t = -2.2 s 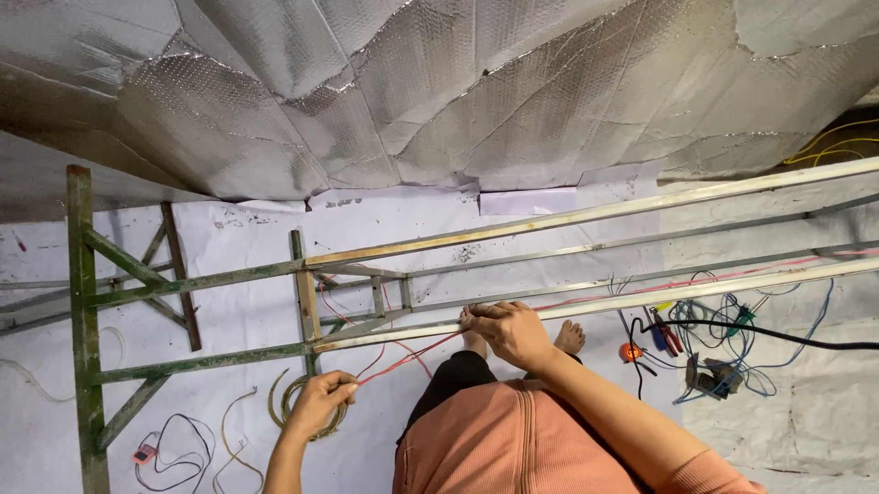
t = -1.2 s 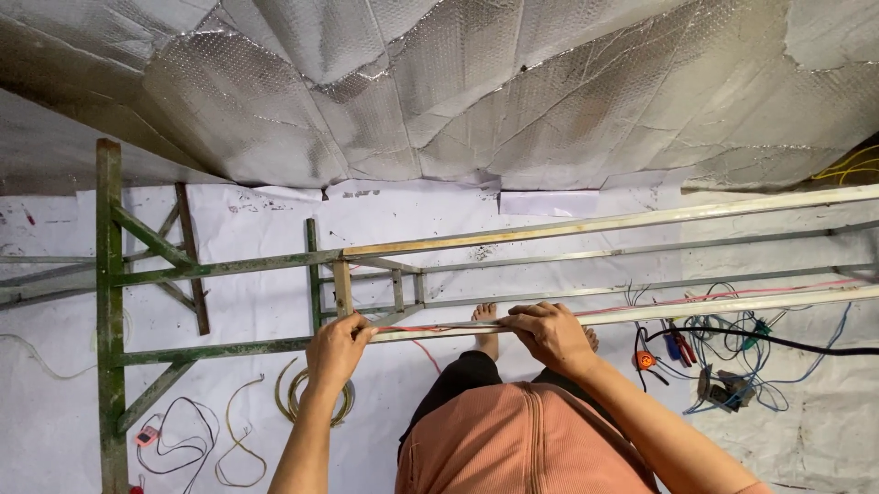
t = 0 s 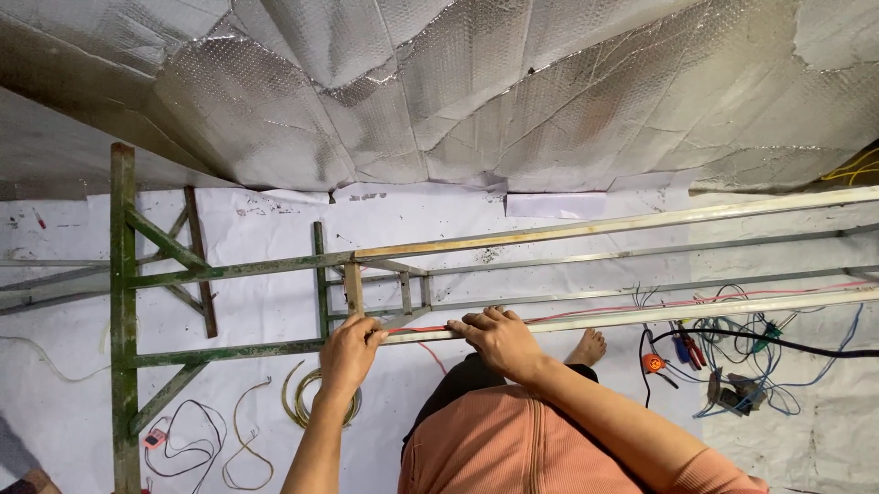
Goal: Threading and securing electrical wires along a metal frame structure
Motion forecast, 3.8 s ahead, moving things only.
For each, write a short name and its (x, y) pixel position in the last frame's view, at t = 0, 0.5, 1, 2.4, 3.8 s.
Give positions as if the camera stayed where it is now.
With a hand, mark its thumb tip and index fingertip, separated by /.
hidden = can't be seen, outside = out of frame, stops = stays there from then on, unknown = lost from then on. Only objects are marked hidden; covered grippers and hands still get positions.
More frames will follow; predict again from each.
red electrical wire: (423, 329) (410, 332) (407, 332) (412, 330) (528, 197)
left hand: (385, 335)/(381, 333) (339, 355)/(340, 354) (334, 348)/(337, 349) (340, 343)/(338, 347) (376, 346)/(385, 347)
right hand: (466, 338)/(451, 324) (482, 334)/(449, 325) (483, 335)/(449, 325) (474, 341)/(464, 320) (710, 266)/(754, 234)

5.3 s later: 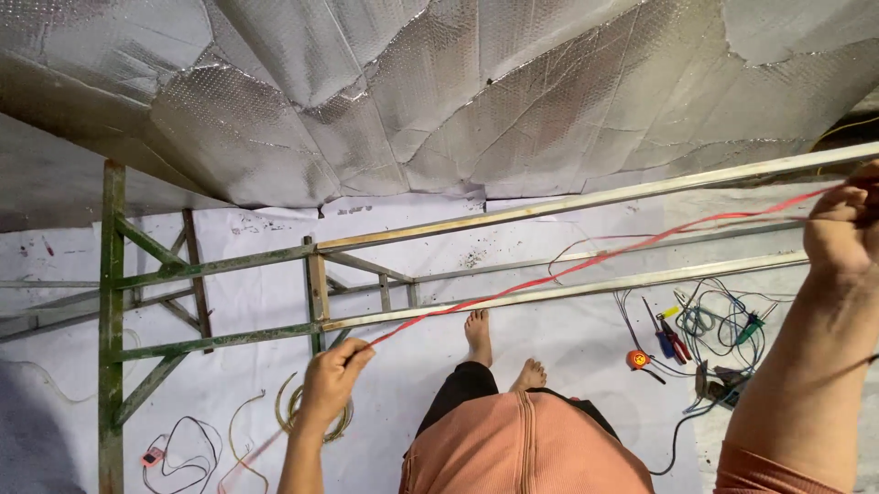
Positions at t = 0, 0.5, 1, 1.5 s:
red electrical wire: (577, 268) (523, 262) (402, 245) (411, 221)
left hand: (371, 352)/(372, 356) (461, 276)/(456, 281) (327, 249)/(331, 251) (264, 264)/(265, 264)
right hand: outside (451, 272)/(450, 262) (458, 245)/(454, 241) (519, 199)/(512, 194)

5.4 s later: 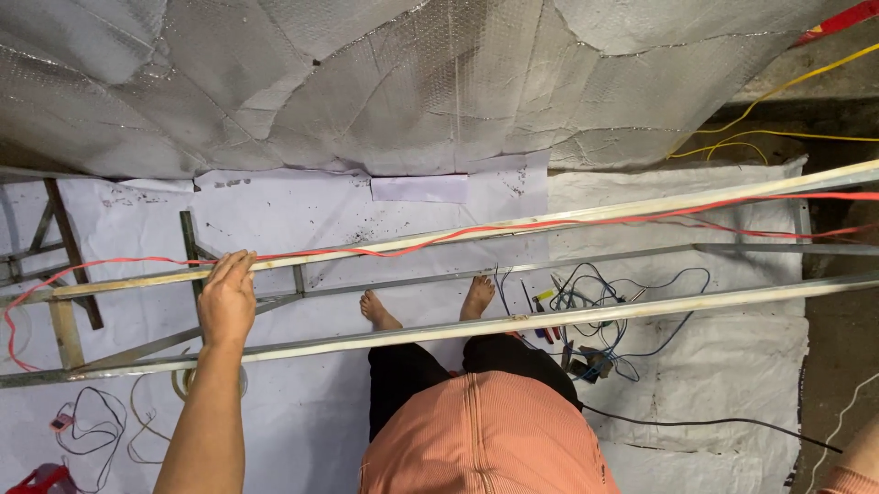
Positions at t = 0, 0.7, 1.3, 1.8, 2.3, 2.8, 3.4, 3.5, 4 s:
red electrical wire: (460, 233) (336, 308) (261, 376) (307, 381) (224, 352) (213, 353) (229, 357) stops
left hand: (251, 274)/(254, 257) (399, 308)/(417, 318) (96, 376)/(128, 394) (297, 391)/(293, 400) (297, 399)/(306, 397) (285, 406)/(285, 410) (295, 422)/(301, 427) (299, 432)/(306, 433) (293, 415)/(294, 418)
right hand: (837, 228)/(825, 219) (414, 287)/(391, 289) (380, 368)/(390, 375) (359, 388)/(353, 367) (317, 403)/(321, 394) (295, 411)/(307, 412) (308, 424)/(312, 424) (311, 426)/(319, 427) (307, 419)/(325, 418)

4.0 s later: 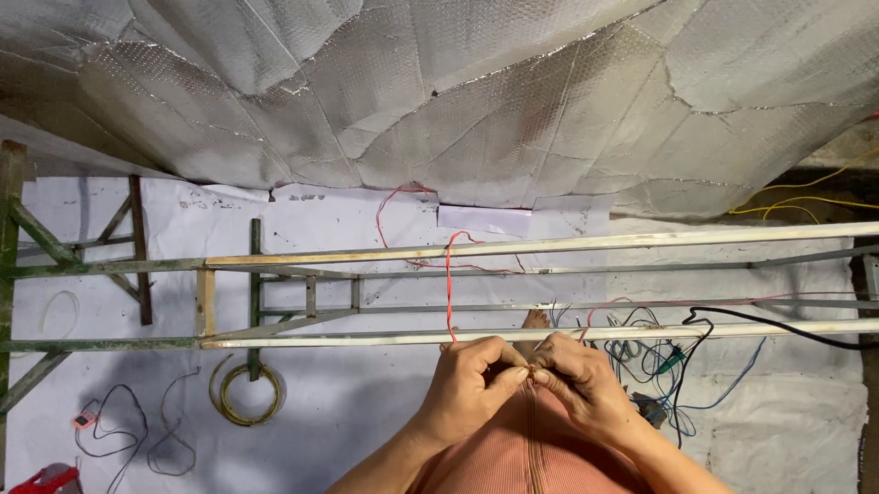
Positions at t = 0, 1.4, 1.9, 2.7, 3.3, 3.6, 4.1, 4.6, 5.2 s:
red electrical wire: (449, 316) (455, 319) (446, 322) (456, 321) (455, 321) (456, 320) (460, 317) (471, 318) (474, 322)
left hand: (522, 369)/(522, 372) (528, 376)/(530, 376) (527, 392)/(520, 395) (529, 377)/(527, 383) (531, 373)/(531, 377) (531, 373)/(531, 377) (534, 376)/(539, 389) (533, 370)/(532, 378) (543, 377)/(545, 382)
right hand: (533, 375)/(536, 380) (544, 371)/(544, 382) (539, 381)/(547, 386) (550, 391)/(548, 386) (544, 386)/(552, 383) (545, 385)/(547, 381) (554, 382)/(555, 384) (542, 387)/(544, 391) (553, 387)/(562, 391)

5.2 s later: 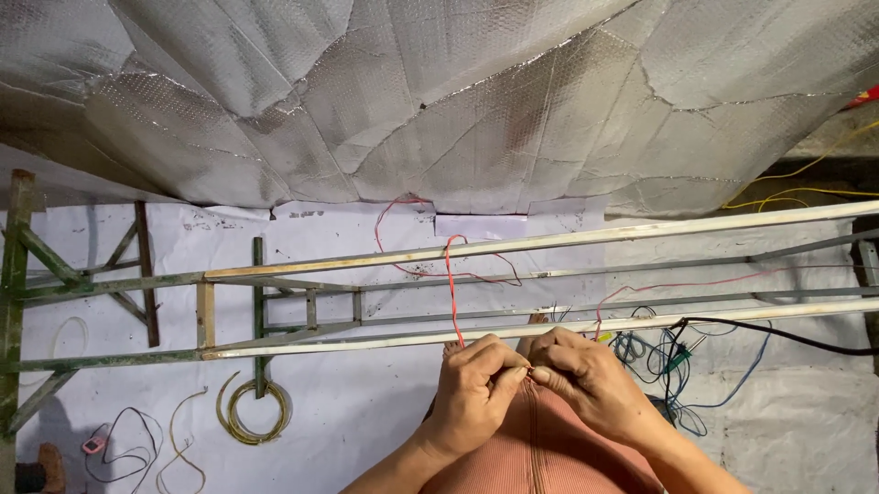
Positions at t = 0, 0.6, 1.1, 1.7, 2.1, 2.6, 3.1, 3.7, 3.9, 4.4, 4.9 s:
left hand: (522, 365)/(524, 369) (523, 366)/(527, 375) (525, 360)/(526, 367) (535, 383)/(540, 387) (502, 365)/(509, 365) (513, 376)/(507, 372) (518, 381)/(518, 382) (530, 391)/(524, 388) (524, 383)/(517, 387) (525, 364)/(527, 369) (524, 369)/(522, 375)
right hand: (533, 374)/(544, 379) (537, 377)/(539, 378) (547, 365)/(549, 360) (555, 375)/(568, 400) (584, 362)/(584, 379) (533, 370)/(536, 378) (541, 381)/(541, 386) (534, 386)/(538, 401) (529, 389)/(541, 404) (539, 380)/(545, 392) (541, 377)/(545, 374)

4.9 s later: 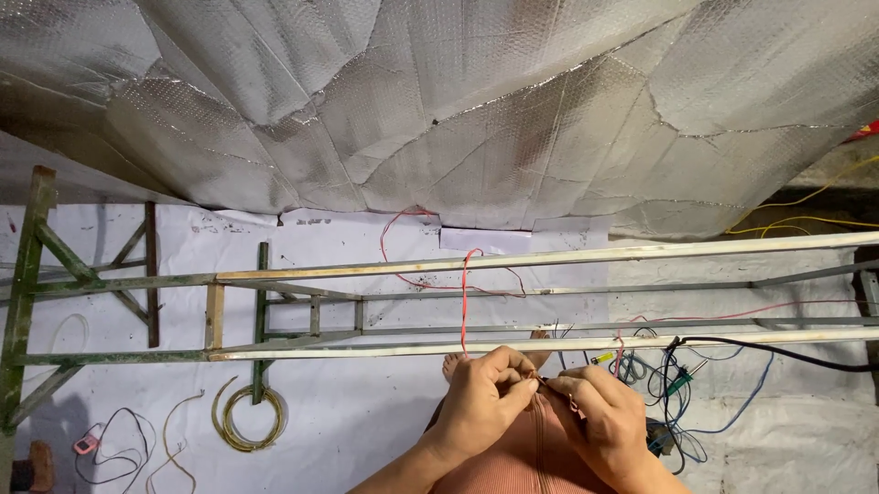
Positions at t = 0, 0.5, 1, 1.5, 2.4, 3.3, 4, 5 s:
red electrical wire: (463, 324) (463, 328) (477, 326) (469, 324) (474, 322) (475, 322) (484, 325) (493, 330)
left hand: (532, 381)/(531, 386) (542, 389)/(536, 385) (538, 378)/(538, 381) (536, 384)/(538, 389) (547, 380)/(545, 384) (545, 366)/(541, 372) (556, 379)/(555, 381) (556, 385)/(560, 389)
right hand: (550, 389)/(554, 385) (555, 386)/(563, 399) (544, 397)/(547, 405) (555, 390)/(557, 382) (559, 384)/(562, 374) (558, 391)/(560, 381) (566, 401)/(570, 409) (575, 390)/(599, 400)

